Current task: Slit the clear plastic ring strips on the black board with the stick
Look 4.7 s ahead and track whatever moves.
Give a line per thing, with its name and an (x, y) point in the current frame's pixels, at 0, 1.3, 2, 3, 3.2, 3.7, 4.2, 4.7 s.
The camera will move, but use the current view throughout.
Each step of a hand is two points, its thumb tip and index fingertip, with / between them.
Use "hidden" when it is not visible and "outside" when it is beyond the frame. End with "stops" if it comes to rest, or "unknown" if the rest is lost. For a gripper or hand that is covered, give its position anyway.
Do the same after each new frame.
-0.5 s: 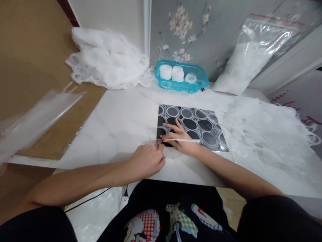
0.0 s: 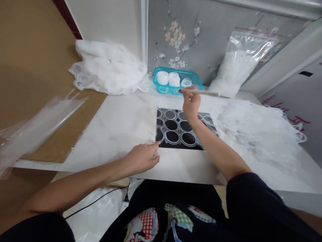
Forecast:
white stick with blade tip: (199, 92) (190, 148) (210, 137) (209, 139) (206, 148) (248, 110) (230, 142) (230, 141)
left hand: (157, 156)/(158, 151) (174, 160)/(171, 153) (181, 162)/(177, 154) (189, 159)/(184, 152) (189, 158)/(185, 151) (187, 157)/(184, 151) (203, 162)/(199, 152) (203, 162)/(198, 152)
right hand: (182, 93)/(177, 94) (179, 146)/(175, 147) (199, 138)/(196, 140) (196, 141)/(193, 142) (195, 146)/(190, 146) (229, 107)/(223, 111) (210, 142)/(205, 143) (210, 142)/(205, 143)

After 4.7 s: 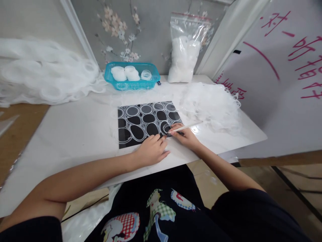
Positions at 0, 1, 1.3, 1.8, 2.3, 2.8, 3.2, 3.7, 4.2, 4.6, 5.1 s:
white stick with blade tip: (186, 126) (201, 125) (195, 124) (197, 126) (188, 141) (205, 48) (178, 56) (146, 75) hidden hidden (165, 82)
bunch of translucent ring strips: hidden (179, 125) (179, 125) (179, 125) (179, 125) (155, 73) (127, 83) (107, 88) hidden hidden (86, 64)
left hand: (169, 152)/(165, 143) (176, 148)/(173, 141) (178, 145)/(174, 139) (178, 145)/(175, 138) (179, 145)/(176, 137) (158, 90)/(155, 97) (121, 70)/(114, 96) (102, 62)/(114, 82) (107, 101)/(112, 129) (112, 115)/(111, 137) (106, 76)/(97, 38)
right hand: (171, 132)/(168, 133) (185, 127)/(182, 129) (183, 127)/(180, 130) (182, 128)/(179, 131) (185, 129)/(180, 130) (173, 58)/(174, 64) (138, 63)/(134, 74) (120, 95)/(118, 104) unknown

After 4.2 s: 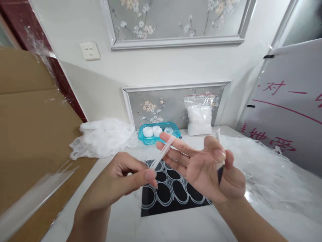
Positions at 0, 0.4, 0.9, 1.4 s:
white stick with blade tip: (219, 158) (224, 160) (191, 157) (192, 161)
bunch of translucent ring strips: (163, 153) (163, 160) (148, 152) (149, 159)
left hand: (154, 172)/(153, 193) (156, 183)/(152, 201) (155, 157)/(152, 134) (159, 157)/(152, 137)
right hand: (219, 155)/(192, 167) (213, 164)/(188, 170) (164, 184)/(159, 189) (166, 190)/(162, 192)

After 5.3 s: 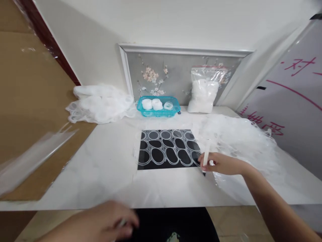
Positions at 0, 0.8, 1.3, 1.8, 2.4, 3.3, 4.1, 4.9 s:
white stick with blade tip: (206, 157) (249, 132) (167, 138) (152, 138) (155, 162) (153, 139) (157, 158) (170, 142)
clear plastic sheet of rings: (168, 147) (165, 140) (169, 149) stops
left hand: (132, 224)/(140, 220) (130, 153)/(126, 159) (145, 166)/(143, 159) (144, 168)/(143, 159) (145, 167)/(145, 157) (144, 167)/(144, 157) (145, 167)/(145, 158) (154, 163)/(154, 153)
right hand: (201, 168)/(203, 171) (230, 143)/(227, 144) (153, 145)/(154, 149) (141, 146)/(144, 150) (145, 157)/(142, 159) (142, 146)/(143, 150) (145, 155)/(143, 158) (156, 147)/(156, 150)

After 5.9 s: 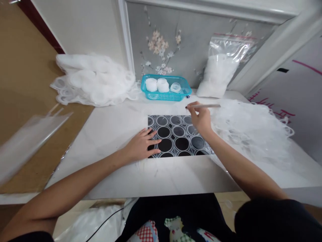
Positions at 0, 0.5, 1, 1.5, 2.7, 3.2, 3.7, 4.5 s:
white stick with blade tip: (204, 106) (198, 126) (197, 128) (196, 129) (197, 133) (221, 99) (216, 126) (216, 125)
left hand: (160, 151)/(161, 140) (165, 140)/(163, 138) (162, 134)/(161, 138) (163, 133)/(162, 136) (177, 145)/(177, 137) (175, 145)/(176, 137) (181, 140)/(180, 137) (175, 131)/(178, 130)
right hand: (190, 107)/(184, 108) (183, 129)/(181, 132) (182, 131)/(180, 134) (183, 131)/(181, 134) (183, 134)/(178, 136) (205, 99)/(200, 104) (202, 125)/(197, 127) (201, 126)/(197, 129)

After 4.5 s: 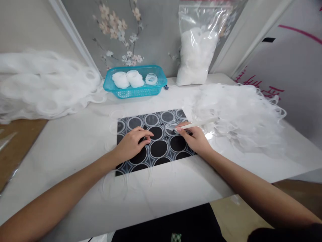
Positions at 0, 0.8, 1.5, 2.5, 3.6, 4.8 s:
white stick with blade tip: (195, 124) (198, 125) (185, 127) (272, 92) (243, 72) (131, 129)
left hand: (149, 138)/(153, 137) (151, 137)/(152, 141) (165, 138)/(165, 137) (187, 153)/(185, 136) (192, 159)/(186, 134) (142, 195)/(138, 160)
right hand: (178, 128)/(175, 131) (179, 127)/(175, 130) (176, 129)/(174, 132) (232, 99)/(223, 98) (225, 85)/(221, 86) (119, 146)/(120, 149)

